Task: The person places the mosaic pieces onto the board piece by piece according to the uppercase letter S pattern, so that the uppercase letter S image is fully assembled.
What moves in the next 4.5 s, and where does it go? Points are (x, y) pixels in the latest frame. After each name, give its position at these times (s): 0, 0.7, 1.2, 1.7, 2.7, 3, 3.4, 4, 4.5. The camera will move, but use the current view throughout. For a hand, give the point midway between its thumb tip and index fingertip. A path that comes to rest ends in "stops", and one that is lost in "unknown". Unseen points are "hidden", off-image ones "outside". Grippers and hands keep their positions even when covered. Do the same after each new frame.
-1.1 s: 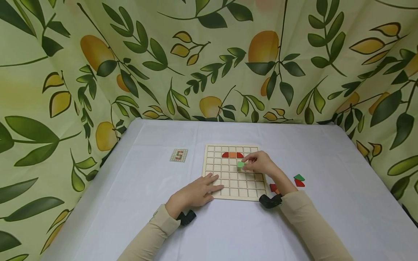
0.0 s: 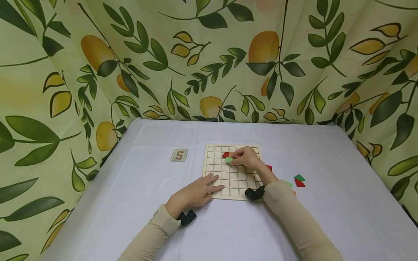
right hand: (233, 161) (229, 162) (229, 162) (230, 162) (242, 166) (246, 168) (251, 171) (263, 176) (275, 179)

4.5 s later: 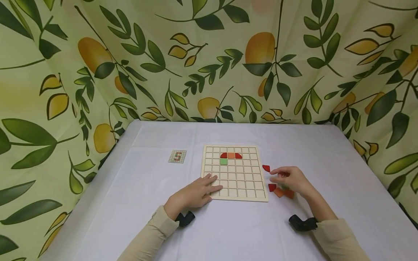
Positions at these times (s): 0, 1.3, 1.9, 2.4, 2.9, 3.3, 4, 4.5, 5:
dark green quarter-circle tile: hidden (297, 177) (297, 178) (297, 176) (293, 174) (287, 172) (274, 174) (266, 173) (258, 172)
right hand: (273, 179) (303, 179) (303, 180) (303, 180) (299, 177) (292, 174) (278, 176) (271, 176) (263, 174)

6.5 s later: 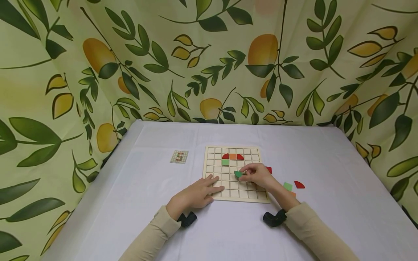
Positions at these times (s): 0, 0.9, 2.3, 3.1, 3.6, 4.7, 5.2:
dark green quarter-circle tile: (238, 174) (229, 170) (225, 168) stops
right hand: (242, 177) (232, 172) (229, 170) (230, 170) (231, 172) (247, 175) (255, 177)

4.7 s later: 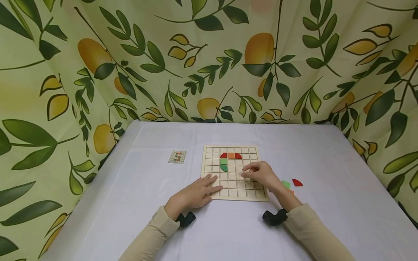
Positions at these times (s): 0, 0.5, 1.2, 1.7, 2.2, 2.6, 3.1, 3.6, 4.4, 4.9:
right hand: (245, 174) (253, 175) (266, 179) (276, 183) (283, 188) (290, 192) (294, 196) stops

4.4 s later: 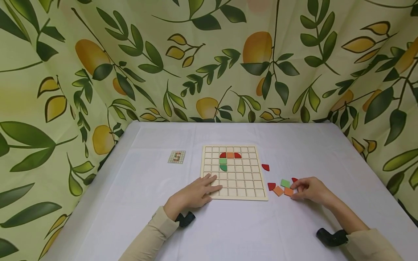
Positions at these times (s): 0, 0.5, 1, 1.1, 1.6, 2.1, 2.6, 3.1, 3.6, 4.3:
orange square tile: (289, 191) (289, 190) (285, 188) (284, 187) (277, 183) (268, 180) (261, 178) (255, 175) (249, 173) (242, 173)
right hand: (295, 197) (296, 195) (292, 191) (291, 190) (283, 187) (274, 184) (266, 181) (261, 178) (254, 176) (246, 175)

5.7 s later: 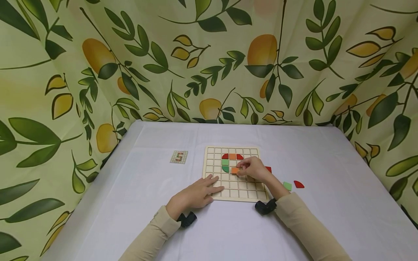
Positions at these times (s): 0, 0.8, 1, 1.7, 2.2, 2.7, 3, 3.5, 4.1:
right hand: (239, 173) (237, 171) (237, 171) (237, 171) (239, 171) (242, 171) (244, 172) (251, 175) (260, 178)

